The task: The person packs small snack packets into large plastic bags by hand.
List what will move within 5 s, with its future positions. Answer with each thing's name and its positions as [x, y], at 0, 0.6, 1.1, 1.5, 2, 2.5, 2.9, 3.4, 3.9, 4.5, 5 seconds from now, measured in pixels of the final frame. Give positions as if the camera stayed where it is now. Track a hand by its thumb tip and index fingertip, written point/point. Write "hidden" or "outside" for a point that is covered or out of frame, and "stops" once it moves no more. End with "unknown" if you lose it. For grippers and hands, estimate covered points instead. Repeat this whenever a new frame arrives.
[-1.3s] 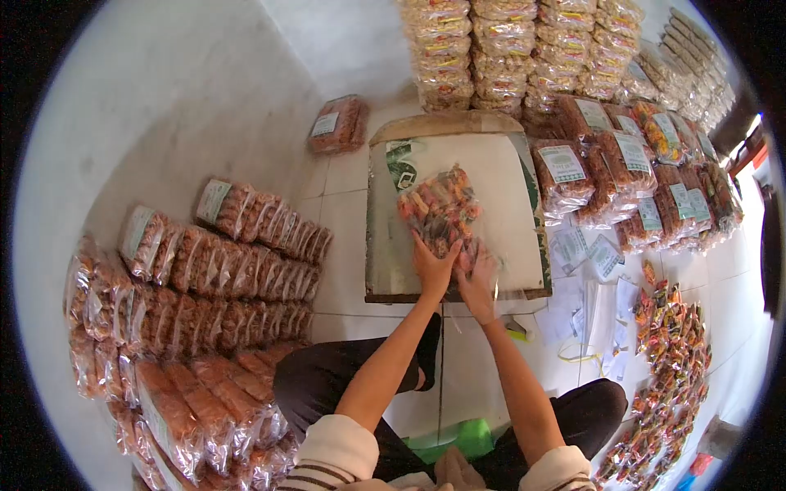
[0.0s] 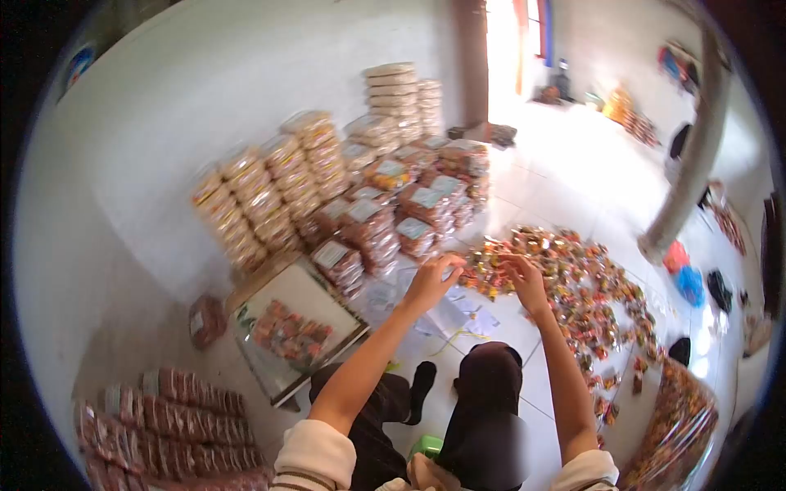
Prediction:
small red snack packet: hidden [565, 334] [560, 336] [545, 301] [480, 258] [439, 325] [354, 305] [298, 365] [326, 325] [330, 362] [316, 358]
small dark multicolored snack packet: hidden [569, 348] [567, 344] [567, 316] [491, 252] [455, 307] [375, 290] [314, 364] [343, 328] [340, 366] [325, 361]
left hand: [460, 270]/[462, 262] [533, 342]/[533, 343] [560, 345]/[555, 337] [539, 317]/[537, 310] [473, 247]/[479, 245] [447, 336]/[445, 284] [348, 309]/[345, 298] [292, 345]/[296, 344] [292, 337]/[299, 334] [315, 345]/[307, 333] [293, 338]/[290, 329]
right hand: [506, 265]/[501, 256] [556, 374]/[558, 372] [557, 351]/[573, 341] [568, 322]/[572, 317] [491, 279]/[503, 242] [456, 314]/[457, 250] [369, 319]/[375, 285] [310, 379]/[300, 350] [335, 338]/[345, 317] [338, 373]/[333, 353] [330, 368]/[317, 353]

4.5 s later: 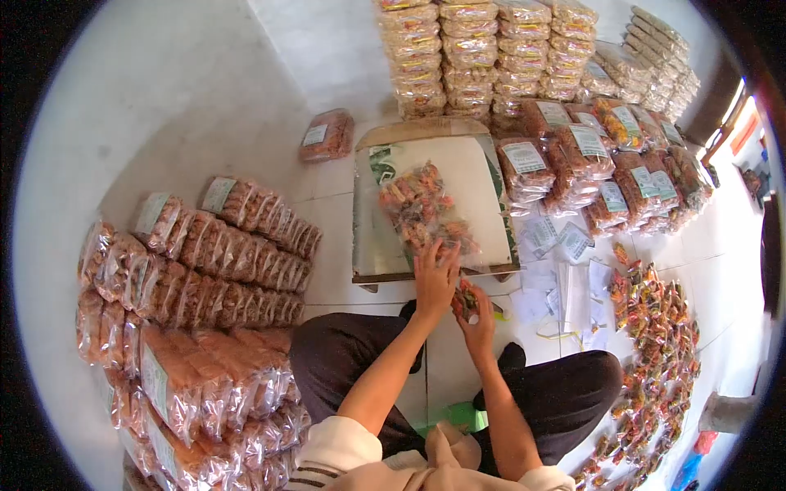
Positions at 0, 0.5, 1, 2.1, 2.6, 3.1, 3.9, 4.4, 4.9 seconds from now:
small red snack packet: [463, 300] [449, 282] [449, 260] [452, 247] hidden hidden hidden hidden hidden
small dark multicolored snack packet: [469, 308] [457, 292] [460, 277] [476, 262] [453, 249] [441, 239] hidden hidden hidden
left hand: [458, 263]/[458, 243] [435, 233]/[437, 219] [430, 238]/[435, 227] [429, 233]/[433, 223] [435, 229]/[431, 206] [440, 235]/[433, 204] [429, 229]/[424, 206] [428, 229]/[423, 207] [421, 198]/[418, 179]
right hand: [458, 310]/[472, 288] [455, 299]/[454, 275] [456, 284]/[459, 259] [464, 262]/[481, 253] [446, 255]/[459, 235] [443, 244]/[445, 221] [441, 233]/[429, 216] [446, 227]/[436, 216] [450, 228]/[450, 212]

